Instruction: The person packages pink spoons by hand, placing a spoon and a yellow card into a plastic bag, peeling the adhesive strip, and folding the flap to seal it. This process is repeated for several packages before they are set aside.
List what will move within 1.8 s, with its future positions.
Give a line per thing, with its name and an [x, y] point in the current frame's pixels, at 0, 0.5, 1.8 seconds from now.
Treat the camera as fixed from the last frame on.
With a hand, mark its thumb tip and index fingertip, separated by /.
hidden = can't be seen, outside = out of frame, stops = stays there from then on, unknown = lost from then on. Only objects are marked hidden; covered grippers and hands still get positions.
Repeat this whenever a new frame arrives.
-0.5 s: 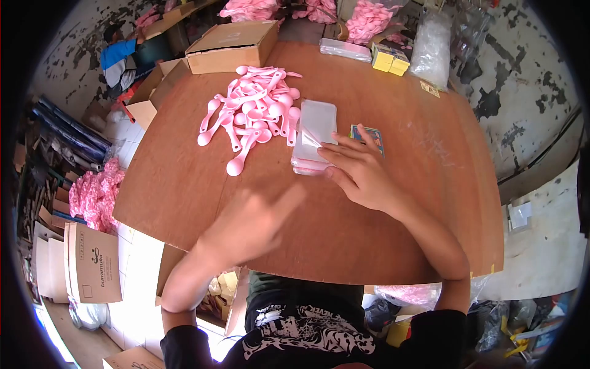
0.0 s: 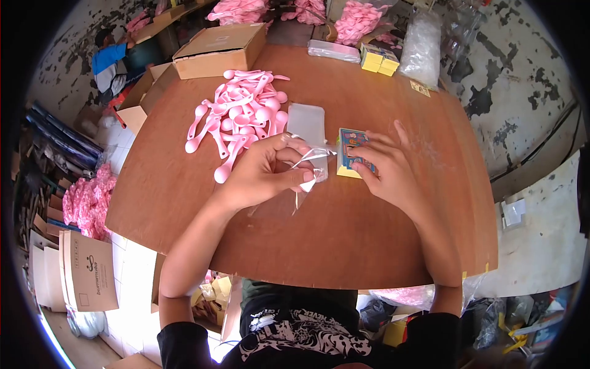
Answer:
clear plastic bag: [288, 183] [299, 188] [315, 198]
yellow printed card: [355, 149] [356, 137] [320, 201]
left hand: [312, 177]/[313, 159] [308, 167]/[309, 158] [342, 167]/[350, 158]
right hand: [359, 159]/[354, 147] [371, 144]/[373, 142] [342, 184]/[333, 183]

